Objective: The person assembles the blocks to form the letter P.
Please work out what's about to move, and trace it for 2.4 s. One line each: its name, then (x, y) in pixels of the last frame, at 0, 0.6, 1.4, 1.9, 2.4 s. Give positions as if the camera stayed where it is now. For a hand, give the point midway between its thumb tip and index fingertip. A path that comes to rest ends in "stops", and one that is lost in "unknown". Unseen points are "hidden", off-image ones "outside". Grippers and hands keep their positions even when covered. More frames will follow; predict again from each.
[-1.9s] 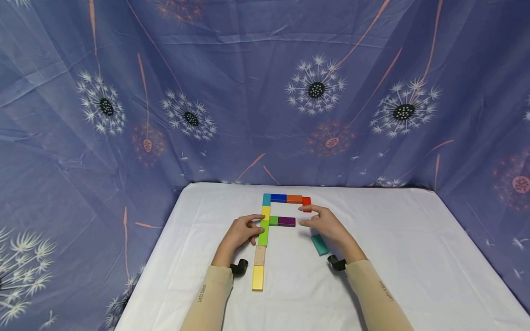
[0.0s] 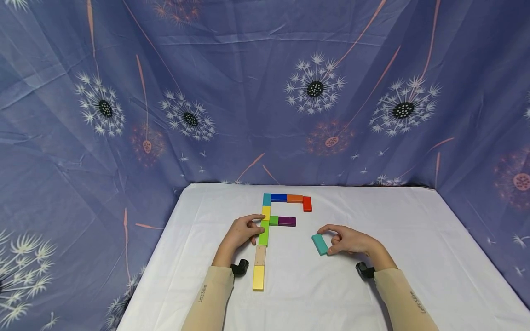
teal rectangular block: (320, 244) (320, 239) (312, 224) (307, 222) (305, 220)
right hand: (325, 246) (325, 239) (316, 224) (311, 223) (310, 223)

